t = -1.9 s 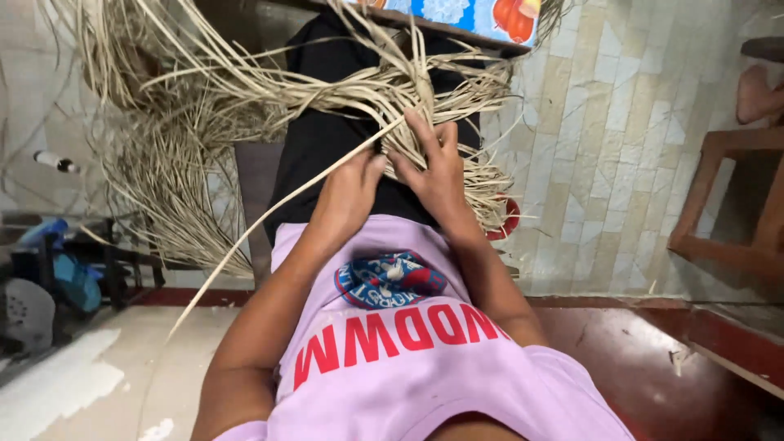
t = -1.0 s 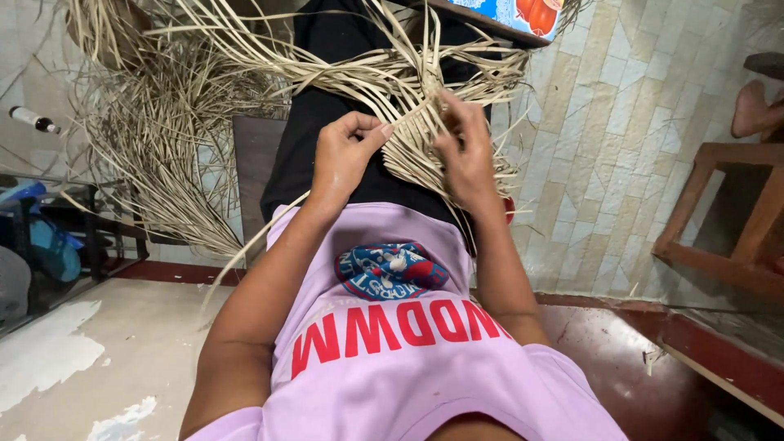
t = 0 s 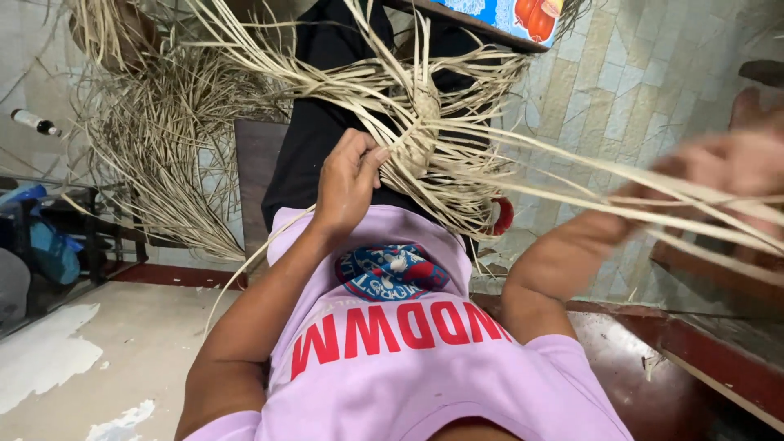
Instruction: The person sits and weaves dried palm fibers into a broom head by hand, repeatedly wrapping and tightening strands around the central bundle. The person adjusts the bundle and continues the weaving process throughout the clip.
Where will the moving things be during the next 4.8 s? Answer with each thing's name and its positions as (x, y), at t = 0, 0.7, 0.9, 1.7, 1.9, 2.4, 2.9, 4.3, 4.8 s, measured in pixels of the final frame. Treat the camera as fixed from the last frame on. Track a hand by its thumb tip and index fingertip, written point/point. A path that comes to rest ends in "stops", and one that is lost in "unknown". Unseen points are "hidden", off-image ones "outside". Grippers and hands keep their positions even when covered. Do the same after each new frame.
left hand: (381, 148)/(377, 168) (393, 160)/(389, 169) (390, 157)/(389, 165) (389, 154)/(393, 144) (388, 158)/(391, 151) (383, 148)/(386, 150) (384, 157)/(386, 146) (389, 149)/(388, 144) (400, 148)/(392, 135)
right hand: (778, 220)/outside (429, 149)/(424, 141) (404, 164)/(408, 142) (396, 171)/(399, 168) (381, 135)/(386, 141) (399, 161)/(403, 164) (394, 130)/(394, 130) (412, 133)/(403, 146) (391, 125)/(397, 127)

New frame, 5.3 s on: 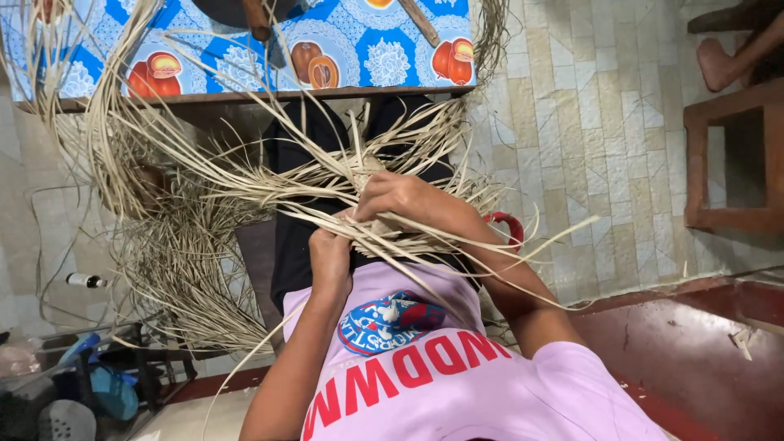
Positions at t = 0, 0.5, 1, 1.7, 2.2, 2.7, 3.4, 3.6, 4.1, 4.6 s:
woven dried palm fiber bundle: (370, 196) (365, 198) (364, 198) (365, 203) (361, 202) (358, 204) (360, 197) (364, 196) (386, 199) (395, 204)
left hand: (364, 213)/(365, 210) (358, 212)/(351, 202) (360, 212)/(357, 211) (360, 218)/(358, 206) (351, 215)/(350, 203) (357, 213)/(357, 205) (370, 218)/(351, 205) (381, 231)/(356, 215) (374, 229)/(354, 218) (365, 200)/(368, 218)
right hand: (366, 228)/(363, 222) (345, 210)/(355, 200) (353, 206)/(353, 204) (364, 220)/(368, 211) (358, 214)/(352, 213) (341, 189)/(347, 190) (350, 268)/(354, 199) (347, 249)/(358, 205) (377, 266)/(375, 225) (402, 220)/(388, 220)

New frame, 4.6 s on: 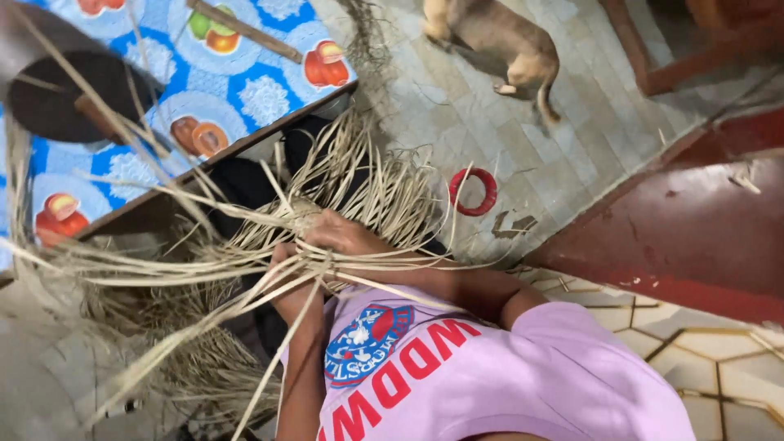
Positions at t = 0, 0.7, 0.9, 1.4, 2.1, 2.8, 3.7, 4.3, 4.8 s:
woven dried palm fiber bundle: (309, 235) (314, 246) (313, 251) (270, 252) (269, 248) (279, 243) (280, 253) (266, 252) (285, 235)
left hand: (285, 243)/(297, 257) (318, 244)/(314, 265) (307, 264)/(312, 260) (293, 268)/(287, 269) (275, 255)/(265, 246) (273, 280)/(289, 286) (289, 264)/(281, 259) (281, 254)/(279, 248) (242, 250)/(273, 241)
right hand: (310, 253)/(304, 256) (331, 305)/(319, 279) (339, 289)/(318, 245) (488, 129)/(420, 97) (289, 339)/(259, 322) (312, 281)/(290, 249) (291, 259)/(288, 254) (272, 386)/(253, 362) (305, 266)/(282, 228)

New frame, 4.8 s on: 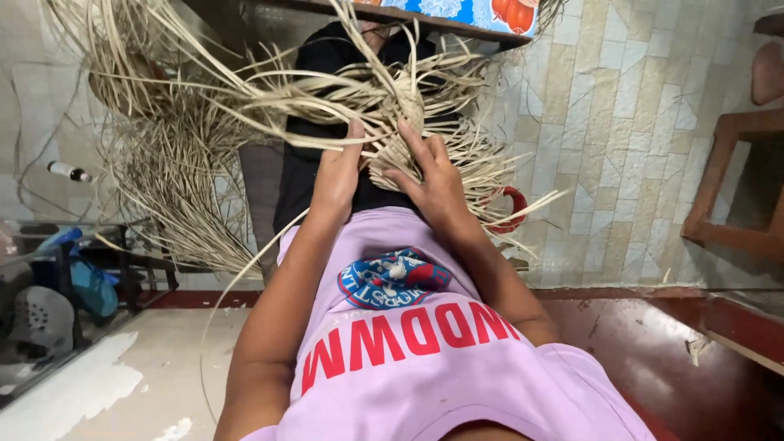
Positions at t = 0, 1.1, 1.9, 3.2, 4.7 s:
woven dried palm fiber bundle: (399, 132) (392, 137) (409, 151) (398, 138) (397, 138)
left hand: (367, 117)/(378, 129) (361, 159)/(355, 159) (365, 170)/(361, 172) (362, 148)/(357, 152) (371, 166)/(373, 164)
right hand: (388, 172)/(402, 124) (378, 176)/(374, 144) (425, 162)/(422, 114) (414, 157)/(381, 132) (442, 151)/(432, 117)

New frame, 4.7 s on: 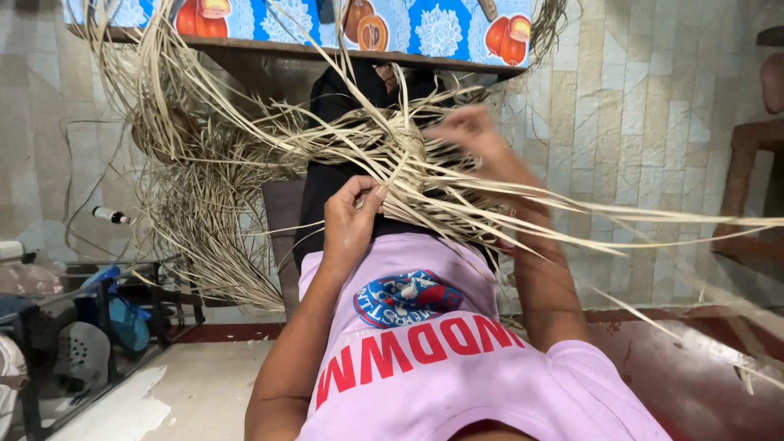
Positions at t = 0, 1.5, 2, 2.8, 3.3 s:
woven dried palm fiber bundle: (404, 162) (396, 166) (389, 170) (406, 161) (415, 161)
left hand: (381, 188)/(383, 186) (383, 186)/(381, 181) (372, 178)/(369, 176) (393, 175)/(393, 174) (400, 173)/(398, 173)
right hand: (445, 171)/(434, 140) (372, 174)/(375, 175) (381, 187)/(386, 182) (367, 170)/(381, 165) (385, 175)/(383, 174)

